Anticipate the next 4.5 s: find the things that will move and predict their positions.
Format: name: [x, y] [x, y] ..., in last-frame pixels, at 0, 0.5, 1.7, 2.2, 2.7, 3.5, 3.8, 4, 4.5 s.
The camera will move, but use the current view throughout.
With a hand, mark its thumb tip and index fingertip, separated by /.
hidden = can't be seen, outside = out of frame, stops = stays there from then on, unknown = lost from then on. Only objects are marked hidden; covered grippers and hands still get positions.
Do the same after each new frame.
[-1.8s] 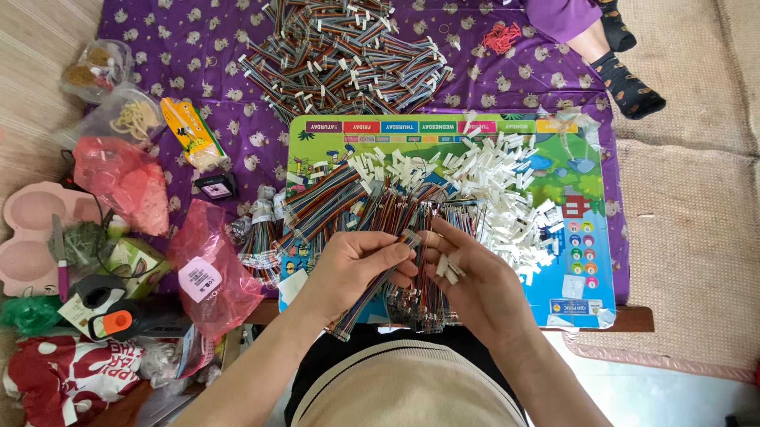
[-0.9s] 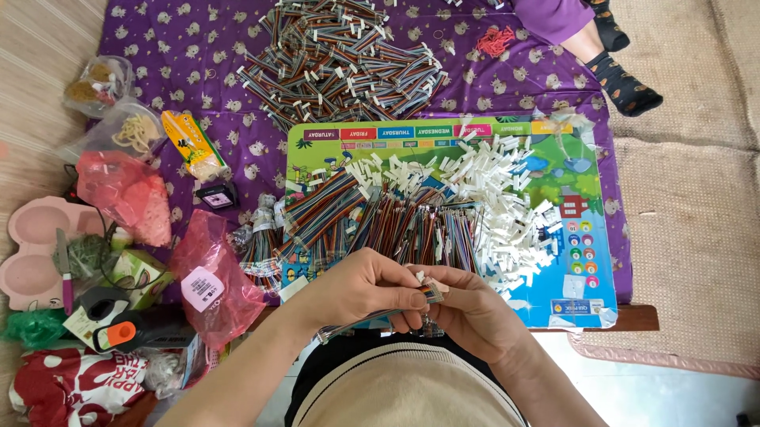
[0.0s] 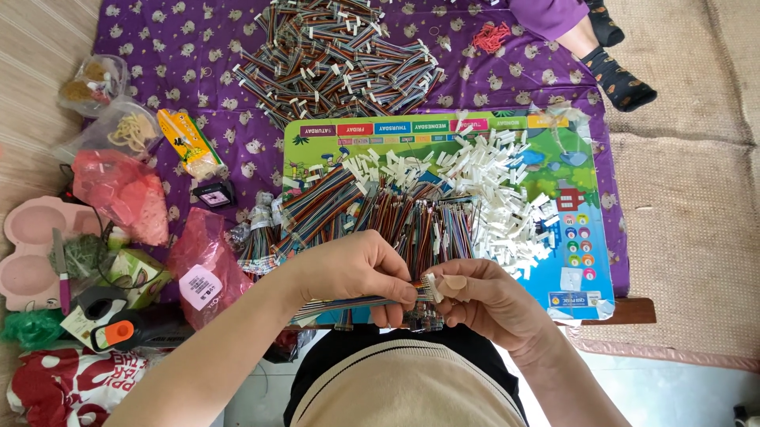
multicolored ribbon cable: [359, 302] [356, 299] [357, 298] [357, 296] [358, 296] [360, 282] [360, 281] [366, 273] [367, 271]
small white plastic connector: [432, 287] [430, 286] [431, 289] [433, 285] [427, 277] [418, 265] [418, 265] [420, 255] [422, 256]
left hand: [419, 301]/[409, 312] [415, 298]/[404, 311] [416, 298]/[403, 311] [419, 293]/[408, 306] [410, 288]/[413, 297] [406, 275]/[389, 296] [408, 268]/[399, 295] [413, 251]/[407, 279] [401, 265]/[397, 284]
right hand: [444, 286]/[428, 274] [446, 288]/[430, 274] [445, 289]/[430, 276] [448, 287]/[435, 274] [439, 281]/[427, 272] [420, 269]/[416, 266] [418, 269]/[415, 264] [423, 259]/[417, 256] [427, 258]/[420, 255]

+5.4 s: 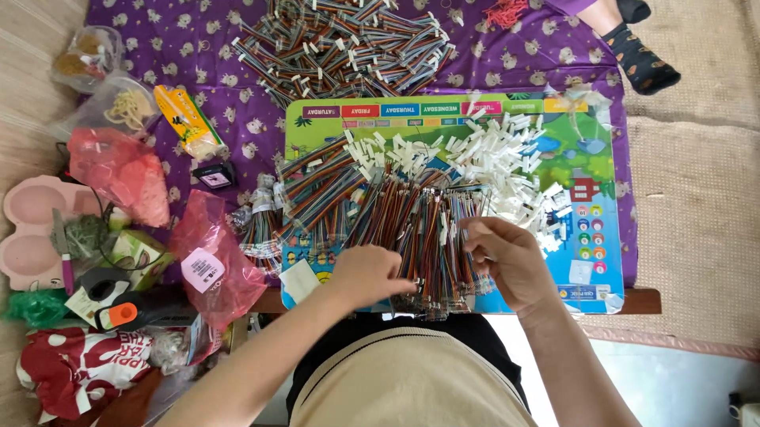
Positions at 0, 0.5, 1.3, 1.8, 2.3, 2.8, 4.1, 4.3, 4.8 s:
multicolored ribbon cable: hidden [426, 255] [469, 245] [437, 216] [428, 213] [431, 271] [413, 279] [412, 284] [412, 275]
left hand: [412, 285]/[390, 287] [423, 266]/[400, 290] [406, 234]/[416, 240] [456, 277]/[474, 266] [446, 228]/[462, 225] [468, 235]/[472, 253] [446, 256]/[445, 262] [450, 257]/[446, 265] [452, 239]/[459, 250]
right hand: [472, 229]/[463, 223] [430, 276]/[432, 284] [469, 275]/[483, 315] [450, 286]/[441, 290] [449, 277]/[451, 296] [487, 228]/[461, 228] [465, 219]/[453, 256] [470, 213]/[458, 269] [459, 210]/[441, 232]

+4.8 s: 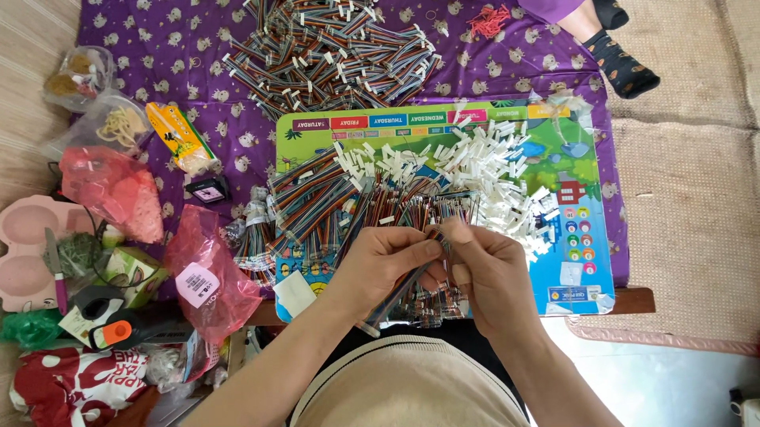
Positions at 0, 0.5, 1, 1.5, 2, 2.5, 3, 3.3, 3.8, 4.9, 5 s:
multicolored ribbon cable: [401, 285] [390, 302] [379, 315] [367, 314] [365, 309] [362, 304] [366, 304] [364, 307] [363, 299] [371, 294] [371, 296]
small white plastic connector: hidden [442, 257] [432, 275] [440, 288] [442, 289] [443, 291] [439, 285] [437, 290] [430, 282] stops
left hand: [439, 248]/[446, 259] [435, 283]/[441, 288] [432, 303]/[438, 311] [425, 309]/[421, 318] [427, 305]/[420, 316] [428, 305]/[419, 316] [429, 301]/[414, 314] [424, 309]/[423, 316] [422, 296]/[414, 316] [419, 286]/[414, 300] [416, 288]/[411, 308]
right hand: [444, 220]/[429, 241] [450, 264]/[433, 232] [436, 278]/[428, 265] [449, 288]/[440, 280] [455, 289]/[445, 279] [457, 293]/[445, 282] [449, 290]/[441, 278] [447, 296]/[437, 292] [434, 287]/[433, 283] [430, 285]/[425, 278] [428, 289]/[424, 281]

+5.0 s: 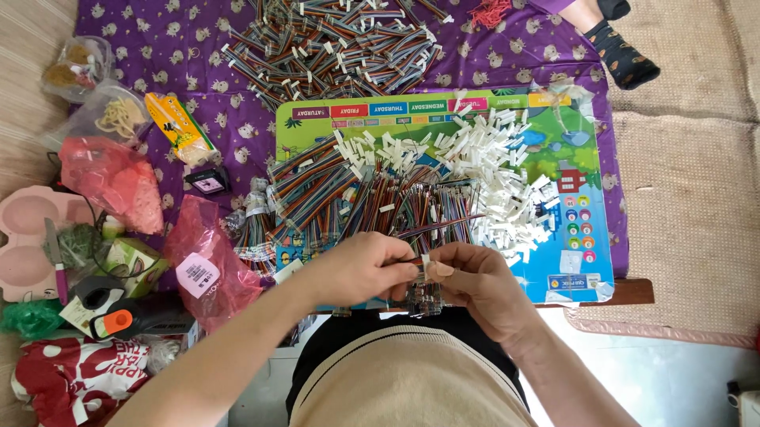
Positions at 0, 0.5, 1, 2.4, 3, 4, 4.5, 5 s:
multicolored ribbon cable: [370, 278] [307, 189] hidden hidden hidden hidden hidden hidden
multicolored ribbon cable: [438, 224] [437, 227] [454, 214] [413, 223] [410, 272] [410, 271] [402, 268] [399, 265]
small white plastic connector: [426, 262] [354, 172] hidden hidden hidden hidden hidden hidden
left hand: [415, 269]/[411, 290] [366, 185]/[366, 161] [454, 248]/[476, 232] [399, 165]/[416, 159] [447, 241]/[449, 247] [447, 240]/[446, 247] [434, 231]/[433, 240] [433, 232]/[433, 237]
right hand: [428, 270]/[423, 263] [484, 219]/[479, 221] [484, 262]/[469, 265] [431, 288]/[418, 298] [468, 209]/[449, 216] [448, 204]/[434, 220] [452, 189]/[431, 218] [447, 205]/[431, 219]

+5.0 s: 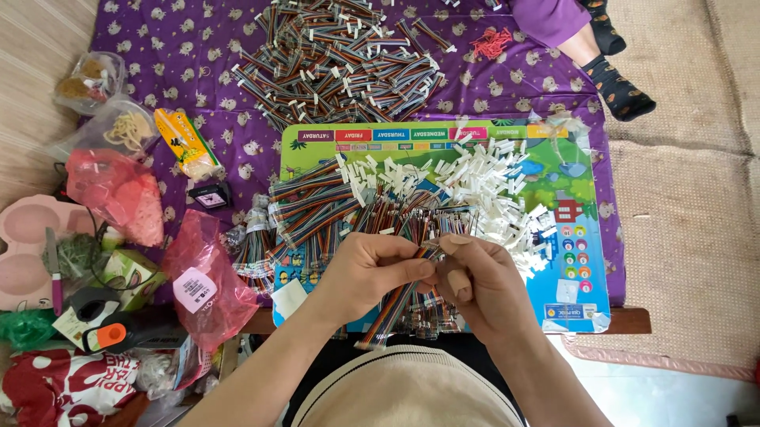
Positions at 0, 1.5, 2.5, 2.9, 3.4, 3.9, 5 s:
multicolored ribbon cable: [398, 297] [382, 299] [367, 312] [364, 311] stops
small white plastic connector: hidden [444, 261] [440, 294] [437, 292] [435, 296] [432, 293] [428, 300]
left hand: [431, 266]/[432, 270] [420, 277]/[429, 284] [419, 311]/[423, 315] [418, 308]/[420, 314] [417, 309]/[420, 315] [414, 308]/[420, 315] [409, 305]/[401, 322]
right hand: [446, 238]/[430, 251] [448, 275]/[444, 226] [455, 299]/[440, 286] [454, 296]/[437, 284] [449, 299]/[435, 286] [445, 298]/[433, 288] [431, 307]/[425, 297]

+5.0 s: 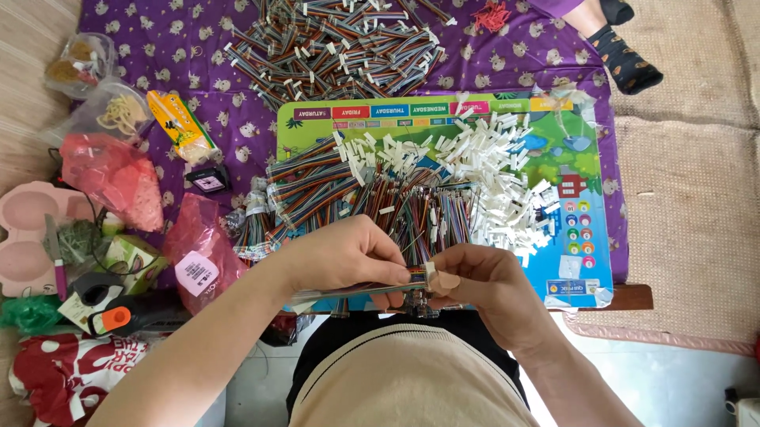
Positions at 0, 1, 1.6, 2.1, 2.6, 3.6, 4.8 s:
multicolored ribbon cable: [360, 288] [368, 272] [366, 276] [371, 271] [323, 171] [315, 175] [315, 175]
small white plastic connector: [430, 275] [430, 255] [424, 259] [430, 256] [341, 141] [329, 133] [329, 133]
handful of white plastic connectors: hidden hidden hidden [543, 222] [543, 222] [540, 220] [481, 301]
left hand: [411, 280]/[404, 297] [412, 260]/[404, 285] [415, 267]/[408, 292] [412, 261]/[411, 273] [341, 169]/[333, 151] [436, 285]/[434, 264] [442, 232]/[426, 249]
right hand: [434, 282]/[428, 273] [435, 263]/[428, 258] [431, 268]/[427, 263] [435, 264]/[431, 261] [539, 211]/[554, 207] [544, 204]/[536, 209] [460, 265]/[464, 297]

